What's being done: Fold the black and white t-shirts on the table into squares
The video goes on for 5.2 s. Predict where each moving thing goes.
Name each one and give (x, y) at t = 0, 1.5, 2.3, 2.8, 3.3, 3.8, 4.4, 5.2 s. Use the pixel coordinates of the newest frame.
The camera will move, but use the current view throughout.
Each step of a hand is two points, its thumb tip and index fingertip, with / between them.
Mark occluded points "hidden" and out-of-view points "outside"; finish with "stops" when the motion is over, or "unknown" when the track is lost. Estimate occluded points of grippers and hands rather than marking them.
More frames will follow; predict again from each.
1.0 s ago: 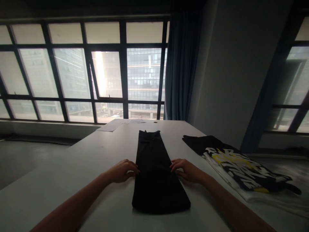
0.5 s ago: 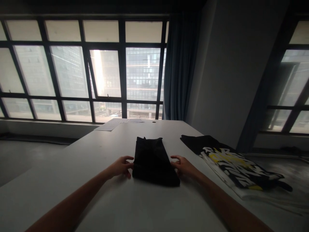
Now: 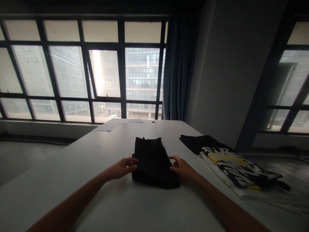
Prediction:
plain black garment: (154, 164) (153, 165) (152, 166) (153, 165) (153, 164) (152, 171) (152, 169) (150, 168)
left hand: (138, 167)/(139, 164) (134, 182)/(141, 161) (133, 183)/(141, 170) (134, 172)/(140, 170) (134, 166)/(137, 169) (138, 166)/(137, 156) (135, 166)/(138, 156) (148, 191)/(151, 167)
right hand: (171, 168)/(167, 157) (173, 176)/(167, 163) (174, 172)/(166, 163) (174, 168)/(164, 164) (174, 169)/(168, 170) (166, 165)/(165, 160) (167, 165)/(162, 157) (156, 170)/(154, 162)

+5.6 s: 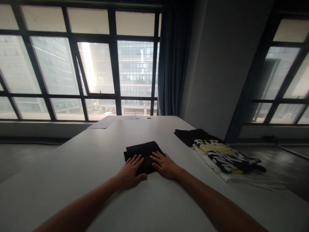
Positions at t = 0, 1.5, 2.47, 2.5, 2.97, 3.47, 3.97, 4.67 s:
plain black garment: (144, 158) (146, 163) (183, 127) (186, 127) (189, 127) (192, 133) (196, 134) (196, 134)
left hand: (147, 175)/(145, 159) (142, 172)/(143, 160) (138, 167)/(137, 158) (138, 167)/(137, 158) (139, 167)/(137, 159) (139, 167)/(138, 158) (140, 156)/(138, 149) (144, 158)/(140, 150)
right hand: (152, 165)/(150, 158) (154, 148)/(158, 147) (191, 119)/(192, 114) (194, 118)/(196, 114) (192, 112)/(195, 107) (199, 132)/(208, 128) (156, 154)/(160, 144) (152, 155)/(156, 149)

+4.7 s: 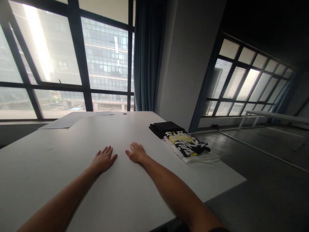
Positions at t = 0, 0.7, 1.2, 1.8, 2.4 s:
black t-shirt with yellow and white print: (186, 143) (186, 143) (186, 143) (174, 134) (90, 154)
left hand: (117, 155)/(112, 148) (116, 156)/(113, 148) (102, 164)/(102, 166) (100, 165)/(99, 170) (89, 153)/(94, 146)
right hand: (125, 151)/(130, 144) (126, 150)/(130, 145) (132, 156)/(133, 154) (171, 124)/(174, 124) (111, 125)/(117, 134)

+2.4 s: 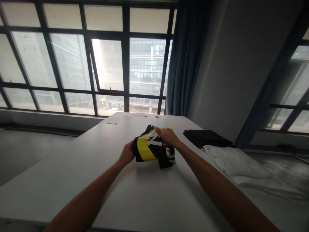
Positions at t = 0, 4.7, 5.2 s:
black t-shirt with yellow and white print: (154, 148) (97, 141) (95, 148)
white t-shirt: (237, 162) (237, 162) (205, 158)
left hand: (140, 147)/(142, 142) (118, 138)/(117, 138) (123, 143)/(123, 142)

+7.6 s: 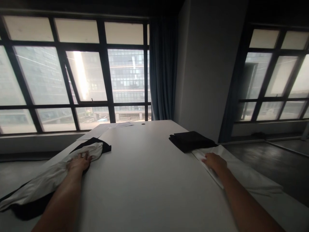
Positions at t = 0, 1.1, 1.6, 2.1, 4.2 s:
white t-shirt: (60, 169) (56, 179) stops
white t-shirt: (232, 169) (181, 183) (181, 183) (167, 182) (145, 185)
left hand: (92, 154)/(89, 154) (127, 160)/(124, 160) (127, 161)/(126, 160) (139, 187)/(139, 169) (99, 160)/(98, 157)
right hand: (204, 159)/(205, 158) (112, 185)/(107, 181) (117, 218)/(113, 220) (169, 161)/(168, 158) (172, 170)/(171, 154)

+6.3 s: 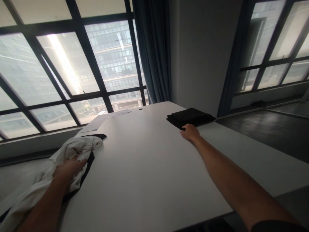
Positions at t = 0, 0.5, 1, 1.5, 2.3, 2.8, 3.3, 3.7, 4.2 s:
plain black garment: (191, 116) (190, 120) (190, 121) (140, 172) (147, 166) (102, 165) (52, 165) stops
white t-shirt: (47, 176) (40, 186) stops
plain black garment: (189, 122) (189, 122) (189, 122) (189, 122) (189, 122) (189, 122) (190, 123) (141, 141) (125, 148)
right hand: (181, 130)/(182, 127) (183, 127)/(190, 123) (174, 120)/(175, 118) (146, 164)/(137, 154) (163, 161)/(162, 161) (170, 128)/(170, 127) (180, 133)/(182, 129) (157, 134)/(158, 139) (161, 124)/(164, 125)

